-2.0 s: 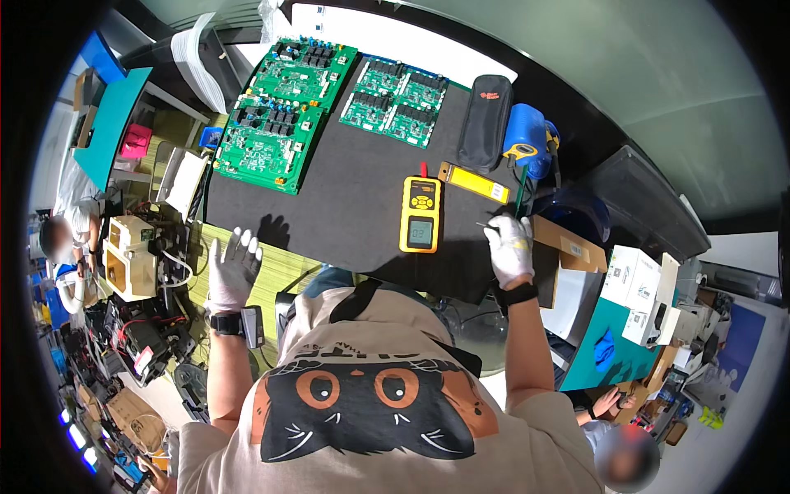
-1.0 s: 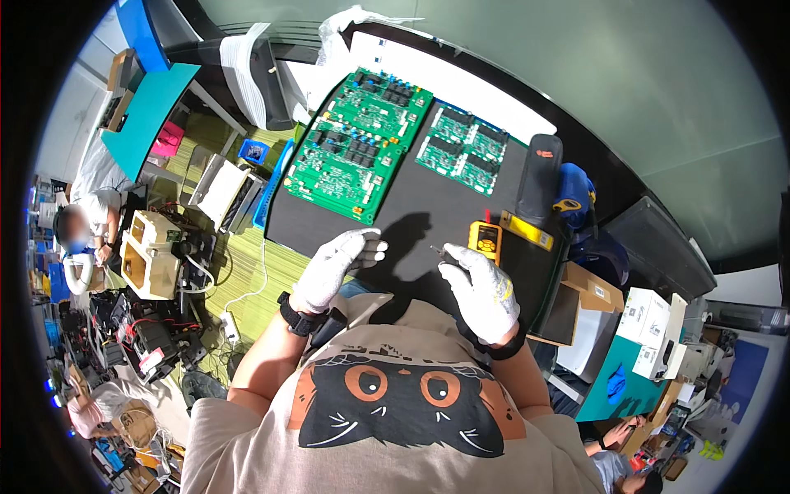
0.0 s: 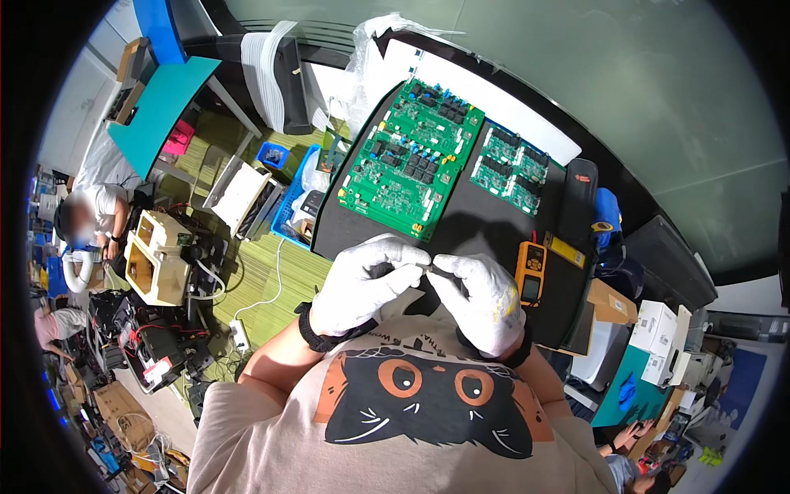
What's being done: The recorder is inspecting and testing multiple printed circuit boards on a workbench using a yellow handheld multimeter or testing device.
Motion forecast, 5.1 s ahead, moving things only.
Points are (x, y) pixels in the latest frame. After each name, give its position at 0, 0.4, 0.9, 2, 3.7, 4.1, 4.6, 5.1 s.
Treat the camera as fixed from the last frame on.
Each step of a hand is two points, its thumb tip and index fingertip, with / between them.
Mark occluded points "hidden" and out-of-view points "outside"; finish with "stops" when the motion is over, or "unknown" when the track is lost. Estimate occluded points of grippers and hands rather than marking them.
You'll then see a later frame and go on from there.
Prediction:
large green circuit board: (396, 184) (396, 184) (396, 184) (399, 183) (478, 255) stops
small thin screwdriver: (431, 267) (429, 270) (432, 260) hidden (541, 293) (510, 293) (502, 288) (489, 286)
left hand: (413, 276)/(420, 263) (415, 277)/(419, 266) (416, 273)/(421, 254) (353, 187)/(344, 186) (436, 267)/(424, 257) (422, 264)/(412, 263) (400, 247)/(402, 260) (402, 248)/(403, 260)
right hand: (435, 280)/(442, 263) (439, 276)/(429, 276) (441, 268)/(431, 268) (436, 214)/(434, 218) (534, 295)/(536, 291) (508, 296)/(509, 290) (499, 289)/(500, 286) (491, 292)/(494, 291)

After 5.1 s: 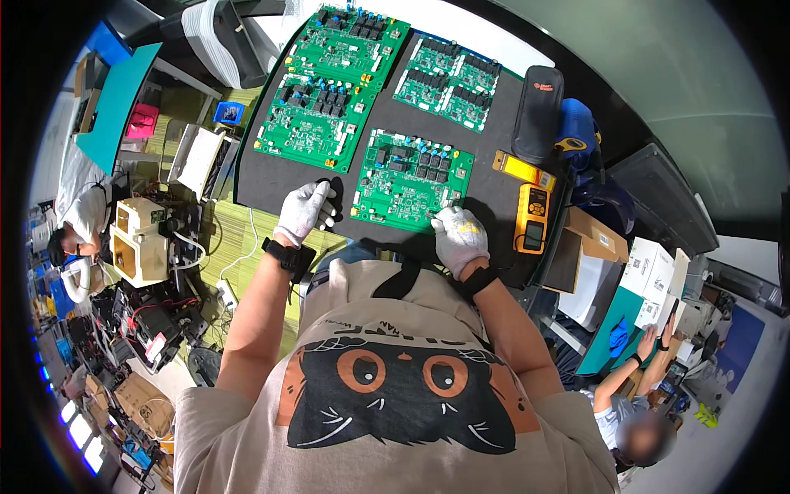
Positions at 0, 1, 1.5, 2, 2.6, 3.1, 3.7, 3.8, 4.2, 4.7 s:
left hand: (326, 183)/(332, 196) (338, 198)/(342, 206) (332, 192)/(339, 195) stops

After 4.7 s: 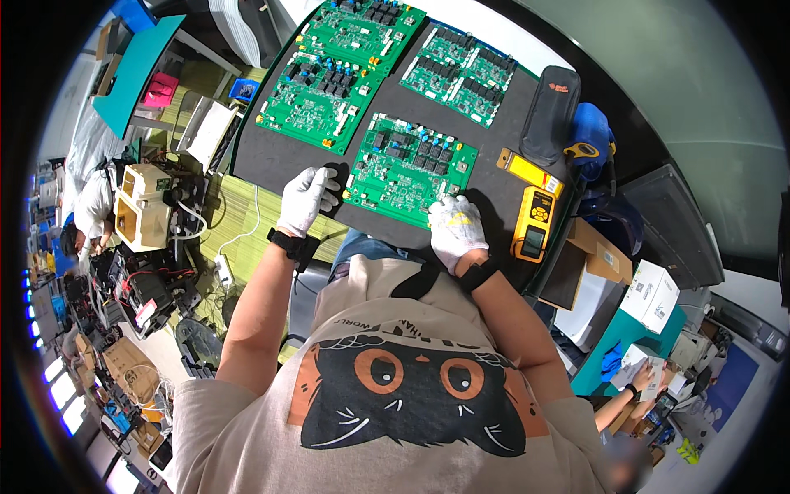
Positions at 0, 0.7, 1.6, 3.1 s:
left hand: (325, 170)/(334, 175) (324, 172)/(332, 174) (324, 171)/(331, 174) (446, 238)/(465, 221)

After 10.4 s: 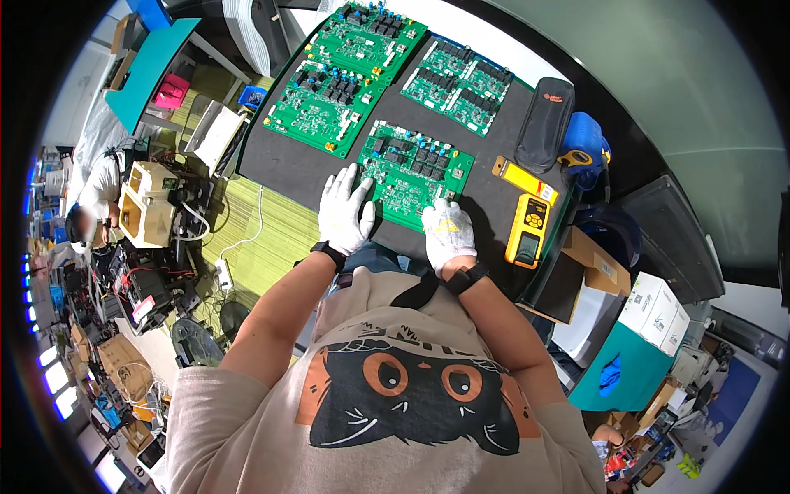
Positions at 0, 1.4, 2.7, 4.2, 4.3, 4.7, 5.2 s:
right hand: (426, 218)/(430, 219) (425, 218)/(431, 220) (426, 208)/(431, 208) (408, 198)/(412, 195) stops

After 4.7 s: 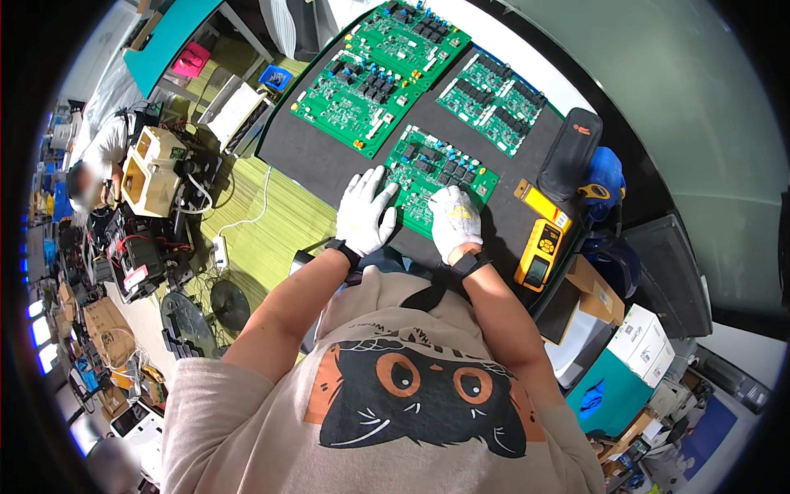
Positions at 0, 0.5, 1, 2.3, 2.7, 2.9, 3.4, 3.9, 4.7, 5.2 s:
small thin screwdriver: hidden hidden hidden hidden hidden hidden hidden (498, 233) (531, 328) hidden
right hand: (431, 205)/(436, 202) (431, 204)/(435, 201) (430, 202)/(436, 201) (431, 203)/(435, 202) (429, 202)/(434, 202) (429, 202)/(435, 201) (425, 207)/(431, 202) (497, 241)/(501, 240) (542, 334)/(543, 333) (558, 286)/(562, 282)

